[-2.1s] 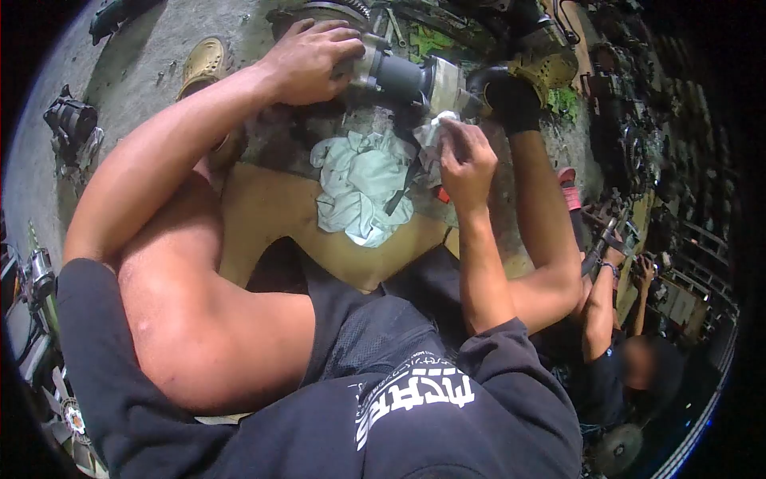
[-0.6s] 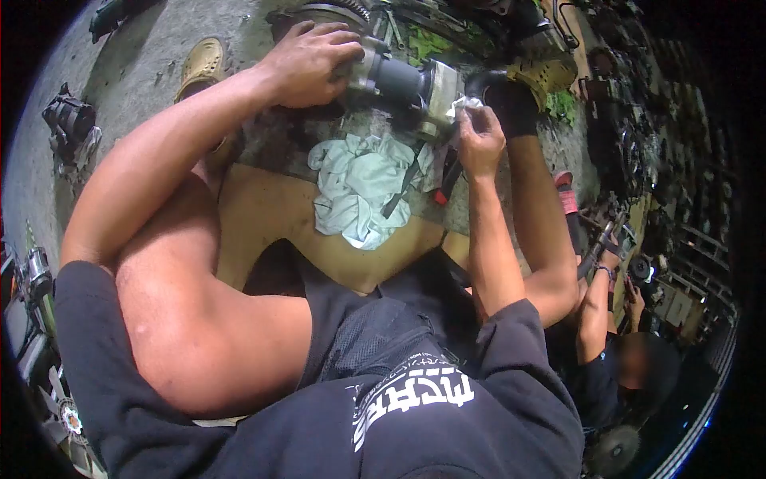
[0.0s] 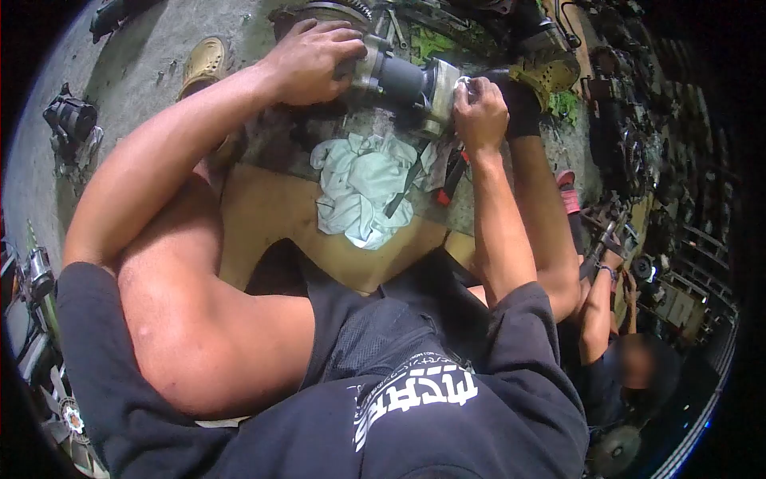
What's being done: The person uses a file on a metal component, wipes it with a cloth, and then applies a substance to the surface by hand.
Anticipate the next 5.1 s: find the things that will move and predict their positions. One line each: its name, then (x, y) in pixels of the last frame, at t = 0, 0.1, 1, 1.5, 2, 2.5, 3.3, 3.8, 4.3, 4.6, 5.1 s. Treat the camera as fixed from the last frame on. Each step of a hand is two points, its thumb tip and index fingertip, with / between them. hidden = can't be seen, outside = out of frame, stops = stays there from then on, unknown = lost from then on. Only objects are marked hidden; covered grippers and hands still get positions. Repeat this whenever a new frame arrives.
small crumpled white wiping scrap: (463, 85) (463, 85) (451, 89) (445, 72) (440, 72) (433, 104) (474, 99) (456, 147) (452, 144) (448, 141) (449, 158)
right hand: (462, 84)/(470, 85) (463, 86)/(471, 85) (452, 86)/(458, 84) (447, 71)/(454, 69) (442, 70)/(448, 68) (435, 108)/(437, 107) (480, 109)/(483, 100) (461, 145)/(463, 142) (451, 139)/(458, 136) (443, 137)/(451, 135) (441, 152)/(453, 149)

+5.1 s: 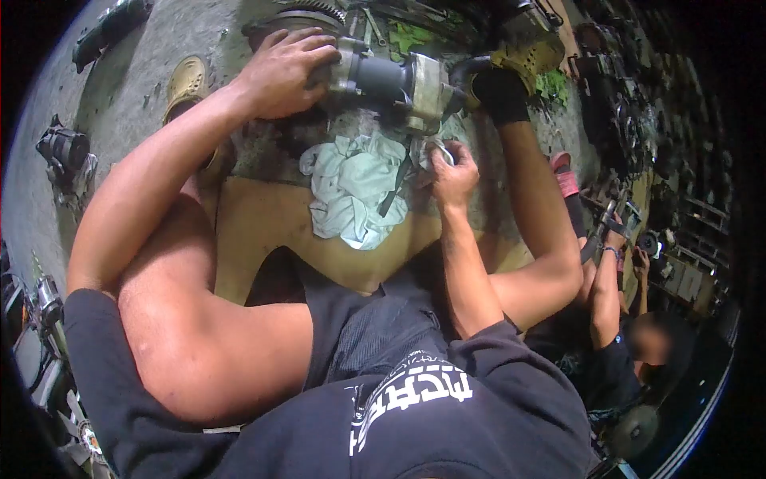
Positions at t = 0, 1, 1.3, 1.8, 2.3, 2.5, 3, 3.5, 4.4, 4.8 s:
small crumpled white wiping scrap: (437, 151) (424, 131) (421, 127) (416, 126) (412, 131) (435, 118) (406, 93) (395, 84) (345, 45) (349, 47)
left hand: (317, 79)/(334, 49) (317, 82)/(334, 51) (317, 81)/(334, 51) (317, 81)/(334, 51) (317, 81)/(334, 50) (316, 82)/(334, 49) (316, 84)/(333, 52) (319, 83)/(334, 49) (306, 62)/(334, 19) (245, 17)/outside
right hand: (429, 146)/(440, 142) (425, 136)/(428, 122) (421, 134)/(422, 121) (421, 139)/(422, 125) (422, 141)/(422, 127) (444, 125)/(449, 114) (408, 102)/(408, 89) (400, 94)/(401, 83) (345, 54)/(348, 44) (352, 52)/(349, 44)

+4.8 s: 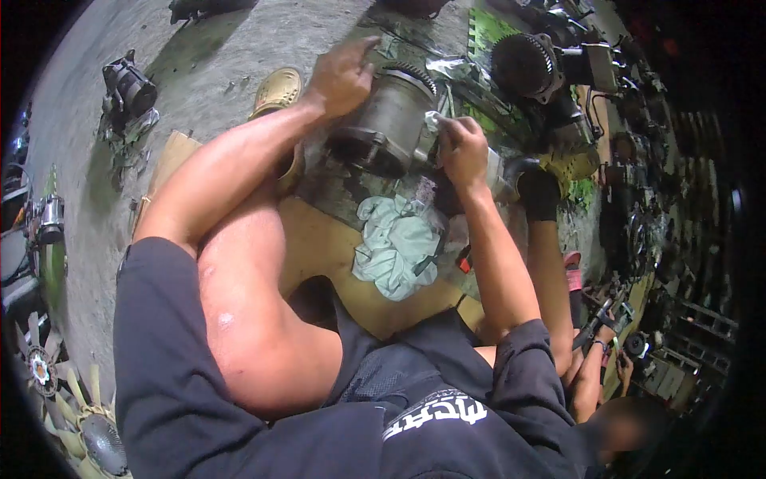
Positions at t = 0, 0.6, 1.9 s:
small crumpled white wiping scrap: (434, 122) (424, 114) (496, 219)
left hand: (369, 63)/(376, 37) (348, 85)/(361, 57) (344, 92)/(364, 62)
right hand: (440, 130)/(439, 122) (429, 110)/(426, 101) (399, 300)/(398, 284)

